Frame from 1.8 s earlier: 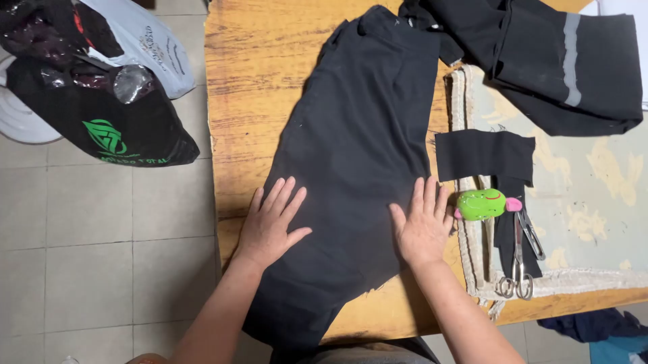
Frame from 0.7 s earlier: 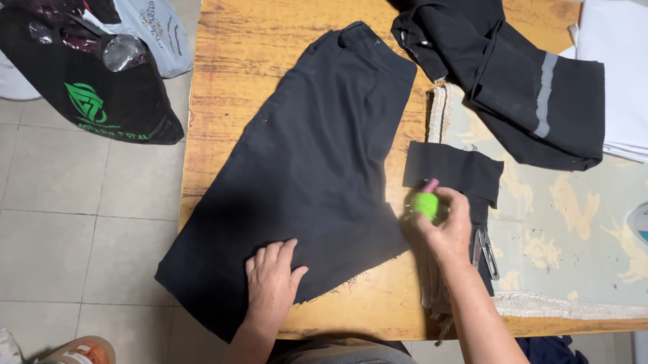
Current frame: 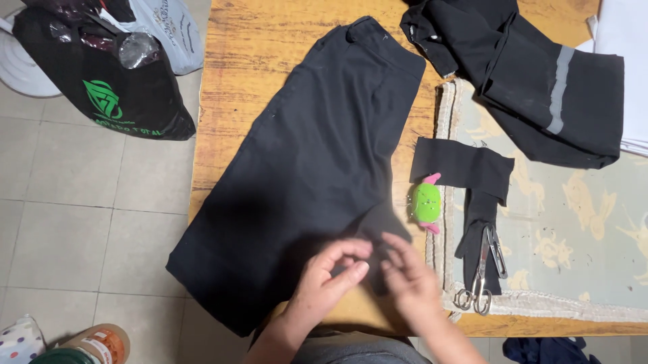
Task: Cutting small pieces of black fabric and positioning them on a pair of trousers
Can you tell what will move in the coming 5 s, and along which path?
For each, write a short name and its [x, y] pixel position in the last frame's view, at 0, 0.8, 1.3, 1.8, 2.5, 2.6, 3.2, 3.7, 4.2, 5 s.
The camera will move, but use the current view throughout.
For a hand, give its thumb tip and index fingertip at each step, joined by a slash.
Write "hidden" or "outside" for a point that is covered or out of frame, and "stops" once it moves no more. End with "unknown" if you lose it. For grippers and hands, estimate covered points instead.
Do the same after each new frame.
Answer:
black rectangular fabric piece: [370, 253] [397, 328] [366, 311] [355, 319] outside outside outside [361, 294] [356, 260] [354, 259]
left hand: [365, 266]/[369, 254] [357, 339]/[361, 309] [304, 324]/[314, 304] [244, 331]/[354, 268] [337, 335]/[392, 313] [332, 335]/[384, 312] outside [285, 293]/[313, 299] [294, 281]/[315, 271] [293, 288]/[314, 274]
right hand: [384, 267]/[385, 238] [431, 278]/[407, 249] [434, 278]/[426, 264] [431, 285]/[422, 267] [405, 336]/[403, 329] [434, 331]/[427, 346] [411, 352]/[396, 352] [420, 255]/[416, 255] [419, 250]/[402, 234] [344, 272]/[351, 233]

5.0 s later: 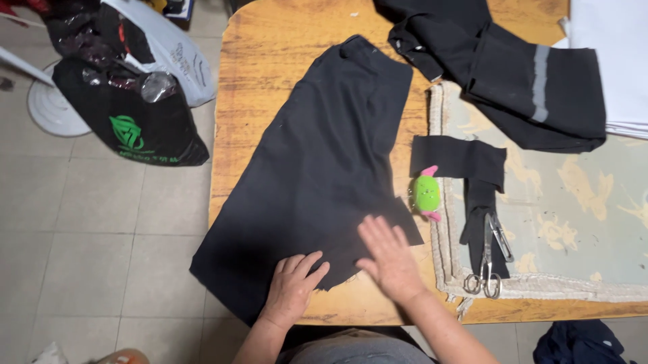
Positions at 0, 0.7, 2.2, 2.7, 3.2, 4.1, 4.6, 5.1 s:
black rectangular fabric piece: [362, 246] [358, 247] [365, 241] [356, 243] [363, 248] [379, 281] [376, 276] [370, 268]
left hand: [307, 281]/[327, 266] [307, 295]/[322, 284] [330, 269]/[351, 250] [325, 260]/[313, 247] [323, 262]/[316, 260] [330, 309]/[336, 315] [316, 303]/[336, 295] [327, 293]/[322, 275]
right hand: [355, 262]/[359, 226] [367, 253]/[375, 218] [385, 246]/[363, 217] [394, 212]/[388, 190] [405, 227]/[403, 226] [437, 252]/[431, 261] [422, 261]/[418, 248] [418, 253]/[415, 237]

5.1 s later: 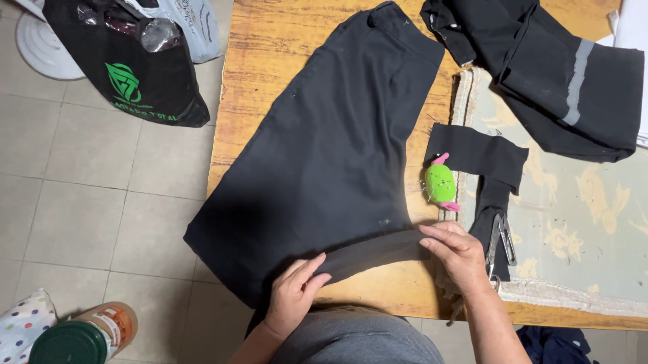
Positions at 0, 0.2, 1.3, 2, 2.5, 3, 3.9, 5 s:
black rectangular fabric piece: [373, 254] [367, 256] [361, 235] [376, 227] [374, 231] [361, 233] [365, 225] [365, 229]
left hand: [326, 275]/[323, 256] [317, 264]/[319, 259] [322, 241]/[328, 219] [329, 249]/[372, 223] [330, 251]/[367, 227] [295, 266]/[323, 257] [288, 274]/[318, 264] [331, 236]/[326, 242]
right hand: [423, 244]/[422, 227] [416, 235]/[415, 229] [403, 198]/[408, 198] [398, 223]/[404, 201] [363, 234]/[386, 197] [357, 234]/[388, 193] [316, 251]/[322, 219] [323, 252]/[349, 202]

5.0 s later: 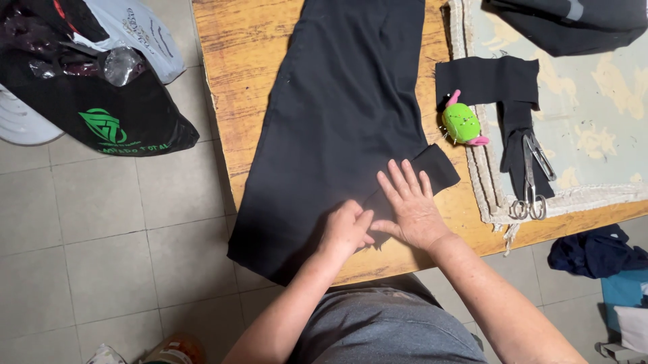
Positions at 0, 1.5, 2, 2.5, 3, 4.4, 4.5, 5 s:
dark folded trousers: [339, 123] [341, 124] [341, 127] [335, 139] stops
black rectangular fabric piece: [405, 194] [405, 194] [405, 194] [405, 194] [405, 193] [406, 197] [407, 197] [441, 207]
left hand: [372, 212]/[368, 219] [354, 214]/[350, 226] [357, 219]/[370, 217] [356, 221]/[371, 220] [353, 222]/[367, 206] [389, 197]/[383, 175] [390, 197]/[381, 179] [424, 226]/[418, 219]
right hand: [368, 230]/[378, 174] [368, 225]/[379, 173] [368, 240]/[379, 174] [359, 234]/[366, 190] [370, 208]/[378, 214] [459, 205]/[462, 195] [471, 201]/[478, 190] [566, 153]/[566, 149]

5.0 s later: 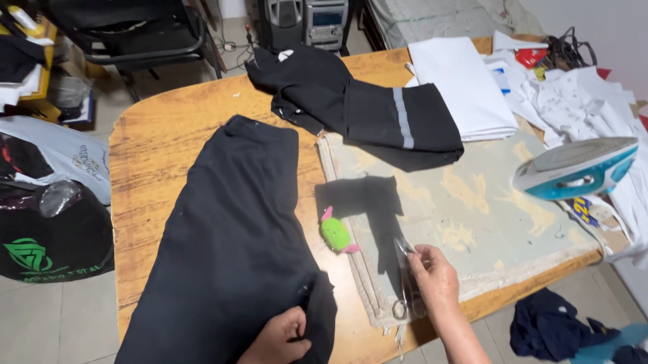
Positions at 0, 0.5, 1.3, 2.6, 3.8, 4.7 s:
black rectangular fabric piece: [319, 318] [324, 336] [297, 336] [298, 354] outside outside
black rectangular fabric piece: [357, 196] [353, 198] [378, 209] [301, 346] outside outside
left hand: [307, 342]/[297, 335] [307, 320]/[303, 314] [279, 324]/[268, 323] outside/[277, 324] outside/[306, 347] outside
right hand: [411, 257]/[415, 251] [380, 202]/[393, 202] [403, 207]/[396, 191] [326, 335]/[326, 331] [335, 323]/[333, 327] outside

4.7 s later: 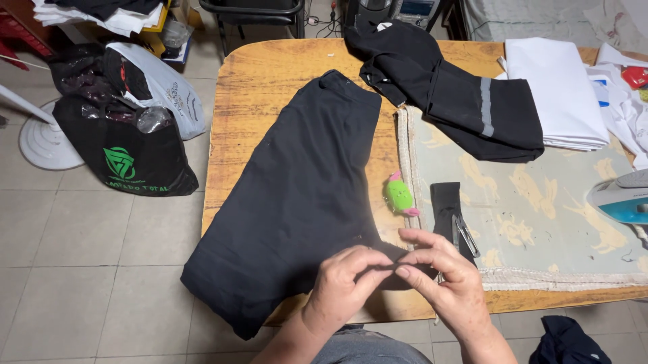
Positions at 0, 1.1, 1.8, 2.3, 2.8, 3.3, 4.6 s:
black rectangular fabric piece: [393, 269] [401, 269] [401, 270] [406, 272] [381, 267] [359, 255] [349, 250]
black rectangular fabric piece: [393, 267] [401, 266] [401, 268] [406, 269] [381, 262] [359, 253] [349, 248]
left hand: [391, 267]/[388, 265] [393, 263]/[377, 264] [384, 256]/[371, 259] [390, 260]/[391, 259] [390, 272]/[387, 257] [314, 210]/[311, 205] [289, 236]/[280, 233]
right hand: [401, 272]/[401, 265] [410, 270]/[421, 269] [404, 274]/[415, 238] [463, 238]/[435, 223] [397, 273]/[403, 248] [399, 286]/[400, 269] [422, 241]/[424, 232]

